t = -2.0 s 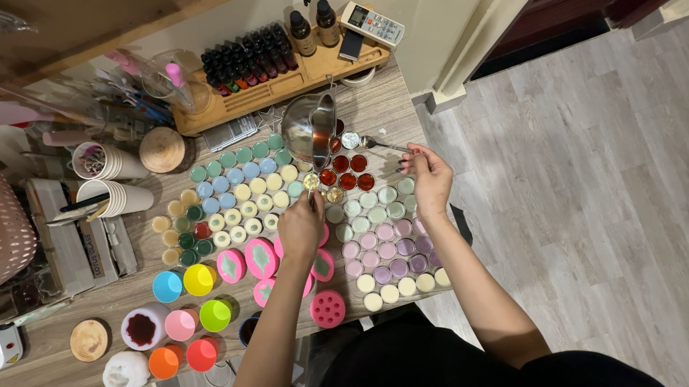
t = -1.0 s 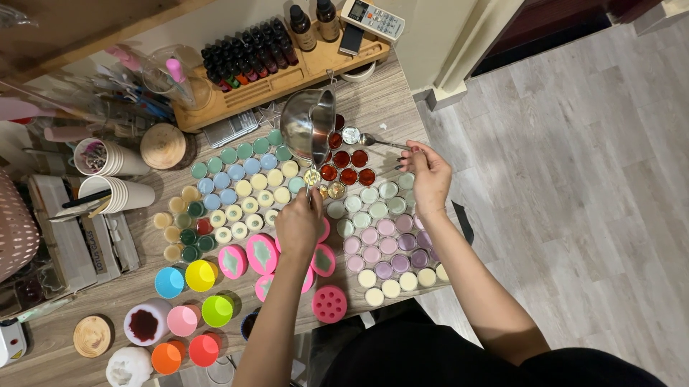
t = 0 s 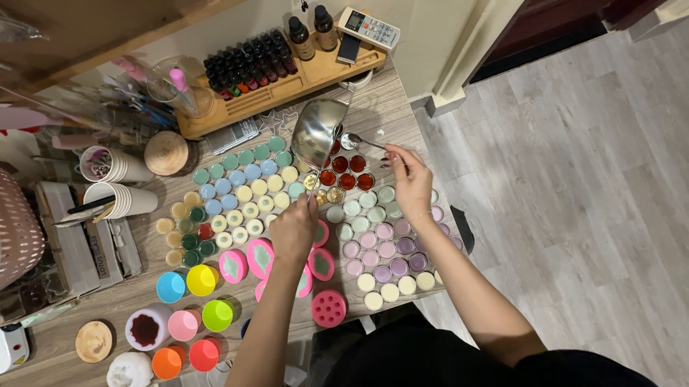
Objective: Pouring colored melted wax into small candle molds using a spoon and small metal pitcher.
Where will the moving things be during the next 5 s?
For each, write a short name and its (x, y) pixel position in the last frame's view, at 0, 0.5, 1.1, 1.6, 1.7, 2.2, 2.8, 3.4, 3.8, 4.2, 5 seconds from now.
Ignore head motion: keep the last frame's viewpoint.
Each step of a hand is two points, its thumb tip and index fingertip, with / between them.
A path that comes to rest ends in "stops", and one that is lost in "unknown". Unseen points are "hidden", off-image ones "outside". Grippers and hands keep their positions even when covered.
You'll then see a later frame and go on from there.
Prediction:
small steel pouring pot with wire handle: (319, 131) (321, 131) (321, 130) (298, 131) (280, 138) (127, 355) (56, 365) (41, 362) stops
long metal spoon: (371, 144) (367, 145) (367, 145) (361, 145) (378, 141) (330, 186) (145, 300) (152, 266) (162, 277) (112, 275) outside
left hand: (313, 198)/(306, 204) (314, 198)/(306, 202) (315, 197)/(308, 202) (311, 197)/(309, 206) (301, 213)/(306, 221) outside outside outside outside outside outside
right hand: (395, 157)/(387, 147) (388, 159)/(381, 148) (388, 161)/(380, 149) (391, 149)/(384, 144) (411, 146)/(403, 142) (363, 191)/(355, 184) (165, 304)/(166, 296) (173, 276)/(173, 266) (186, 284)/(183, 274) (137, 280)/(135, 271) outside

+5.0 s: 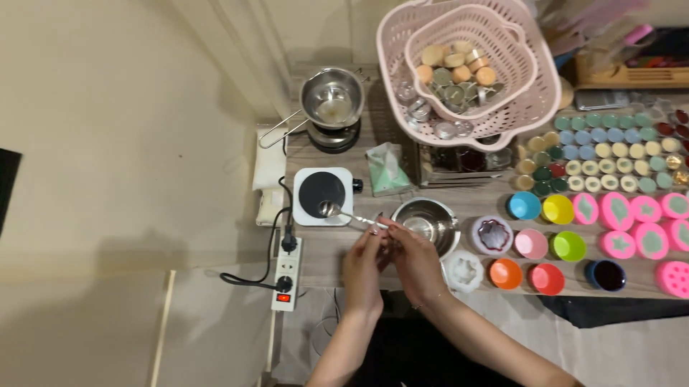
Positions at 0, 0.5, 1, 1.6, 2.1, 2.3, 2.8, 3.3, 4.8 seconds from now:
long metal spoon: (355, 217) (299, 219) (298, 204) (365, 191) (366, 159) (367, 170) (345, 249) (348, 250) (362, 235)
green plastic tissue pack: (389, 175) (390, 174) (393, 160) (391, 173) (384, 174) (374, 183) (347, 256) (377, 245) (409, 286)
white paper tissue: (384, 157) (393, 154) (399, 139) (412, 162) (412, 163) (404, 184) (371, 264) (427, 240) (400, 233)
left hand: (377, 232)/(389, 228) (310, 230)/(324, 228) (308, 236)/(322, 230) (362, 211)/(372, 208) (369, 184)/(379, 185) (365, 198)/(376, 194) (346, 272)/(351, 269) (350, 274)/(357, 270) (366, 262)/(375, 261)
right hand: (395, 230)/(380, 220) (400, 160)/(418, 133) (405, 157)/(410, 160) (410, 173)/(405, 175) (414, 180)/(405, 185) (416, 196)/(407, 197) (381, 270)/(375, 275) (457, 239)/(447, 240) (431, 245)/(418, 235)

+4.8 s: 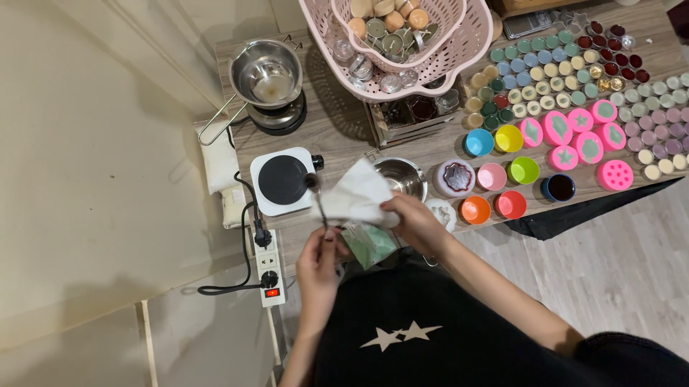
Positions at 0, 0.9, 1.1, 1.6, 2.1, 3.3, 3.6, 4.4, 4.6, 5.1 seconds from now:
long metal spoon: (321, 207) (344, 188) (348, 187) (350, 200) (346, 193) (344, 191) (302, 205) (291, 206) (295, 205) (289, 210)
green plastic tissue pack: (369, 244) (369, 244) (369, 244) (369, 244) (369, 244) (369, 244) (369, 244) (369, 244) (369, 244) (349, 222)
white paper tissue: (358, 197) (327, 196) (336, 188) (358, 164) (352, 157) (386, 166) (384, 180) stops
left hand: (330, 234)/(340, 230) (350, 227)/(360, 228) (351, 222)/(360, 224) (347, 228)/(356, 232) (342, 234)/(355, 237) (334, 227)/(342, 226) (303, 242)/(314, 237) stops
right hand: (390, 201)/(377, 194) (348, 188)/(343, 190) (348, 181)/(342, 184) (358, 163)/(356, 159) (378, 170)/(363, 157) (417, 171)/(399, 168) (545, 156)/(532, 166) (416, 181)/(412, 197) (394, 195)/(394, 192) (366, 236)/(368, 235)

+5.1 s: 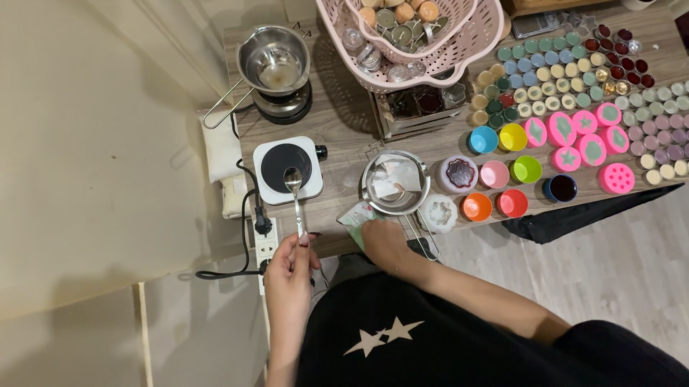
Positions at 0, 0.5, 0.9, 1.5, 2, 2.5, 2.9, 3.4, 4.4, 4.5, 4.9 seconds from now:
long metal spoon: (297, 207) (306, 210) (310, 210) (302, 208) (302, 207) (301, 208) (309, 206) (311, 205) (317, 208) (321, 208) (308, 207)
green plastic tissue pack: (358, 223) (340, 237) (336, 234) (343, 233) (343, 231) (342, 228) (349, 222) (347, 226) (346, 230) (348, 230) (337, 228)
left hand: (305, 243)/(316, 237) (311, 241)/(319, 238) (320, 243)/(330, 240) (313, 238)/(324, 233) (316, 237)/(325, 232) (315, 237)/(324, 231) (321, 237)/(331, 231) (324, 237)/(334, 232) (325, 240)/(336, 235) (328, 239)/(339, 235) (318, 238)/(326, 232)
right hand: (371, 236)/(372, 235) (351, 245)/(356, 242) (347, 252)/(341, 240) (366, 237)/(362, 232) (359, 239)/(356, 236) (354, 229)/(365, 245) (363, 220)/(363, 231) (352, 229)/(348, 212) (351, 238)/(362, 242) (351, 238)/(365, 243) (384, 202)/(383, 196)

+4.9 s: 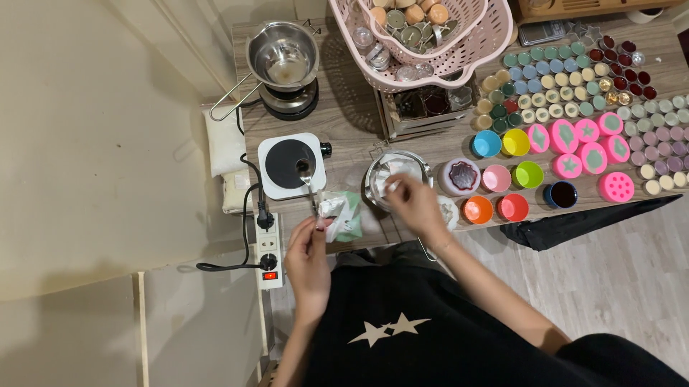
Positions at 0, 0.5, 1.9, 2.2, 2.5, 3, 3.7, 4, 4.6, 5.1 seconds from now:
long metal spoon: (311, 195) (330, 200) (398, 187) (410, 185) (409, 189) (413, 190) (416, 190) stops
green plastic tissue pack: (340, 216) (352, 221) (409, 207) stops
white paper tissue: (394, 171) (387, 173) (420, 179) (425, 175) (419, 169) (415, 174) (414, 170) stops
left hand: (320, 226)/(328, 220) (330, 226)/(335, 223) (400, 211)/(403, 210) (411, 212)/(416, 212) (412, 213)/(418, 214) (416, 215)/(420, 216) (417, 218)/(424, 219) (421, 216)/(428, 217) (412, 215)/(419, 221) (410, 217)/(417, 221)
right hand: (387, 193)/(386, 187) (394, 164)/(397, 158) (426, 177)/(424, 177) (429, 171)/(423, 177) (435, 161)/(424, 171) (417, 176)/(413, 180) (418, 170)/(417, 175) (422, 168)/(420, 173) stops

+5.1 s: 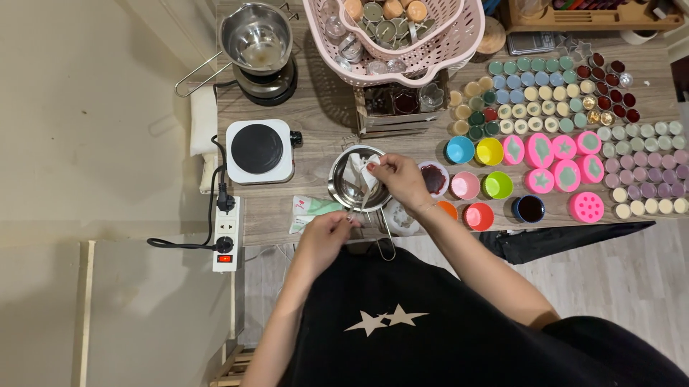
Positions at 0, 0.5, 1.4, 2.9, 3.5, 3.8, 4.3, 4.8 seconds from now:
long metal spoon: (364, 197) (362, 190) (359, 197) (314, 172) (310, 185) (374, 198) (464, 186) (416, 224)
white paper tissue: (362, 171) (348, 175) (359, 182) (384, 165) (363, 178) (363, 185) stops
left hand: (350, 220)/(357, 225) (355, 216)/(363, 219) (350, 222)/(357, 227) (309, 201)/(320, 201) (312, 218)/(325, 212) (364, 225)/(373, 233) (412, 242)/(418, 249) (372, 261)/(361, 273)
right hand: (371, 167)/(372, 172) (375, 168)/(368, 170) (370, 176)/(371, 180) (390, 162)/(396, 166) (373, 190)/(375, 179) (377, 218)/(365, 224) (467, 209)/(456, 211) (424, 229)/(419, 238)

